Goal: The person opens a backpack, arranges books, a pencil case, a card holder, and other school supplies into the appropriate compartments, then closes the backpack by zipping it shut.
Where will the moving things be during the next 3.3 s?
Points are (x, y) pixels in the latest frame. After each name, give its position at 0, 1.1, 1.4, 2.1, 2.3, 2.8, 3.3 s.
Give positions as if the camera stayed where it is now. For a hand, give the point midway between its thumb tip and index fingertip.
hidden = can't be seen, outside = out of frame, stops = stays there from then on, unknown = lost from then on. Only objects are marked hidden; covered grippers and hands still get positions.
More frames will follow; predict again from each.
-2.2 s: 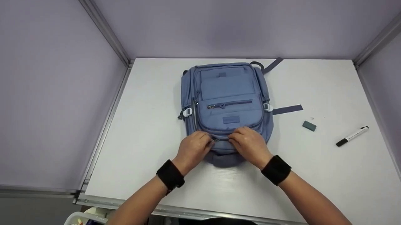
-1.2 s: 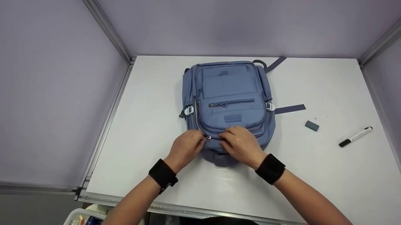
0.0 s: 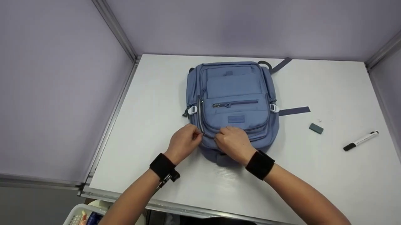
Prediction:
left hand: (201, 135) (198, 131) (197, 127) (195, 112) (194, 107) (195, 100) (195, 96)
right hand: (219, 138) (208, 132) stops

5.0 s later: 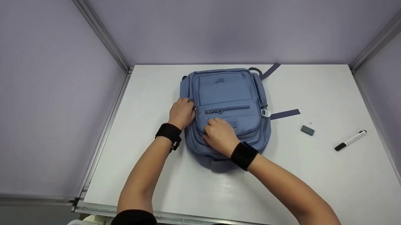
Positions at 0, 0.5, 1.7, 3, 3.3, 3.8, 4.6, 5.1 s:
left hand: (194, 107) (192, 108) (191, 110) (192, 120) (192, 120) (195, 127) (211, 135) (211, 135)
right hand: (207, 133) (206, 132) (206, 128) (221, 135) (224, 135) (224, 133) (224, 133) (229, 134)

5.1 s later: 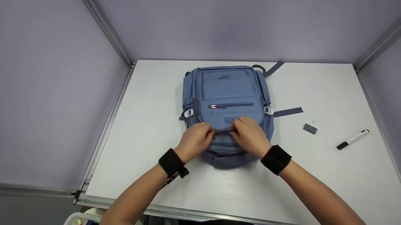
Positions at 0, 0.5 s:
right hand: (232, 130) (249, 129)

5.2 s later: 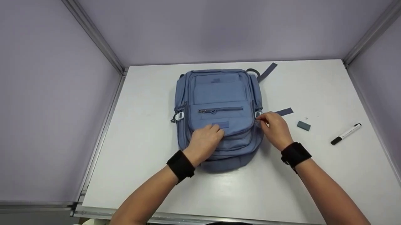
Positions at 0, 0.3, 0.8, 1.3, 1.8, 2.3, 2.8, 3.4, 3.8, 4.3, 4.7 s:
small dark green eraser: (304, 126) (304, 126) (304, 126) (304, 126) (304, 126) (304, 126) (304, 126) (303, 126) (303, 126) (303, 125) (291, 117)
left hand: (219, 134) (218, 134) (219, 134) (219, 134) (219, 134) (220, 134) (217, 134) (212, 131) (213, 122) (213, 103) (217, 95)
right hand: (259, 119) (258, 114) (258, 109) (258, 104) (257, 102) (261, 105) (278, 112) (304, 126) (304, 124) (304, 124) (292, 118)

